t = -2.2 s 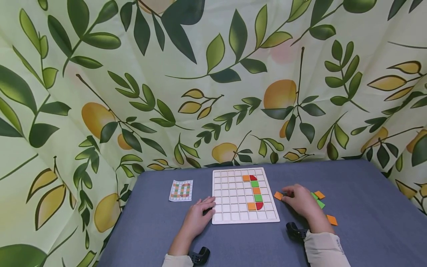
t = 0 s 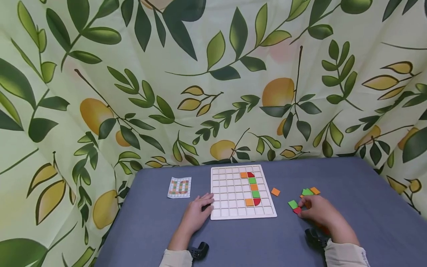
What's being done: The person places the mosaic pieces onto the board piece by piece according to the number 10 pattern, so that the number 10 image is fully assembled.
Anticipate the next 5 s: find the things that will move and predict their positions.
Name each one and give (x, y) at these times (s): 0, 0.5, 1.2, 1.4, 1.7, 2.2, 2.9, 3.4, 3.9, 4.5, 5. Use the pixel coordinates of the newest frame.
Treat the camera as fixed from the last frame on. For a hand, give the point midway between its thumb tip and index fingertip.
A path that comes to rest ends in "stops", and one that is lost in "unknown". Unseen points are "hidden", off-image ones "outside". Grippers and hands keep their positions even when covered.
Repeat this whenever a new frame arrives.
red quarter-circle tile: (298, 211) (281, 199) (239, 199) (239, 200) stops
red quarter-circle tile: (326, 229) (326, 229) (326, 229) (326, 229) (326, 229) (326, 229) (326, 228) (325, 227) (318, 220) (296, 208) hidden
green square tile: (313, 213) (313, 213) (313, 213) (313, 213) (313, 213) (313, 213) (313, 213) (313, 213) (305, 207) hidden hidden
orange square tile: (320, 219) (320, 219) (320, 219) (320, 219) (320, 219) (320, 219) (320, 219) (320, 219) (311, 215) (290, 212) (287, 214)
orange square tile: (304, 197) (304, 197) (304, 197) (304, 197) (304, 197) (304, 197) (304, 197) (304, 197) (300, 192) stops
right hand: (304, 214) (284, 206) (242, 203) (241, 203) (241, 203) (242, 205) (285, 209) (323, 228) (319, 223) (298, 208) (292, 202)

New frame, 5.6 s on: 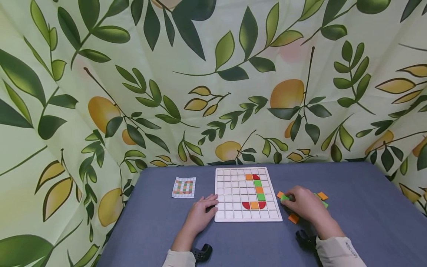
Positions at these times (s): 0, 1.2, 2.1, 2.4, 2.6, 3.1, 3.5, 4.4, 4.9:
green square tile: (285, 198) (244, 198) stops
orange square tile: (280, 195) (280, 195) (281, 196) (281, 196) (281, 196) (281, 196) (282, 194) (245, 189) (243, 190)
right hand: (285, 204) (249, 200) (286, 198) (285, 198) (285, 198) (285, 199) (285, 197) (245, 191) (244, 192)

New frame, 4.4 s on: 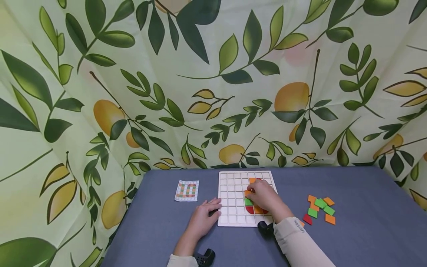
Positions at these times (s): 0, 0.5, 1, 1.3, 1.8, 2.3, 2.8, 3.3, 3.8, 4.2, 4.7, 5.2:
green square tile: (312, 213) (312, 213) (312, 213) (312, 213) (312, 213) (311, 212) (299, 207) (295, 204) (274, 192) (249, 186) (246, 187) (246, 187)
right hand: (249, 195) (248, 196) (252, 196) (271, 199) (311, 207) (316, 215) (303, 209) (298, 207) (276, 195) (250, 189) (247, 189) (252, 189)

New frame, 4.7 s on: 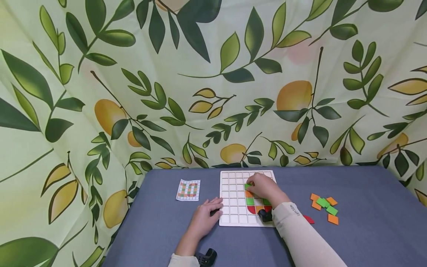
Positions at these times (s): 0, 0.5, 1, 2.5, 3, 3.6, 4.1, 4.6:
red quarter-circle tile: (310, 220) (310, 220) (310, 220) (297, 198) (257, 179) (249, 174) (247, 177) (246, 181)
right hand: (249, 189) (253, 188) (282, 193) (293, 203) (260, 181) (252, 173) (250, 179) (247, 180)

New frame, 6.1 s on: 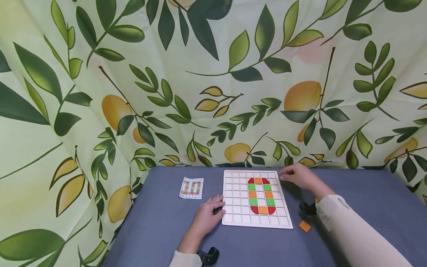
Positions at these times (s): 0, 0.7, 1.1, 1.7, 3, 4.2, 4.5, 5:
orange square tile: (305, 226) (305, 226) (305, 226) (304, 222) (231, 181) stops
right hand: (283, 178) (319, 204) (309, 234) (303, 229) (234, 184) (234, 182) (256, 179) (323, 199)

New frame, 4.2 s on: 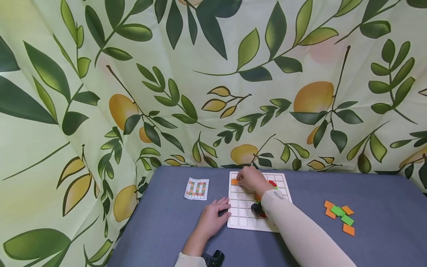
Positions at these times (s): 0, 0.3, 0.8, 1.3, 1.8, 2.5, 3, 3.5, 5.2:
green square tile: (338, 211) (338, 211) (338, 211) (334, 208) (329, 207) (254, 184) (241, 182) stops
right hand: (240, 183) (262, 181) (333, 204) (338, 213) (332, 211) (257, 187) (244, 187) (243, 186) (325, 203)

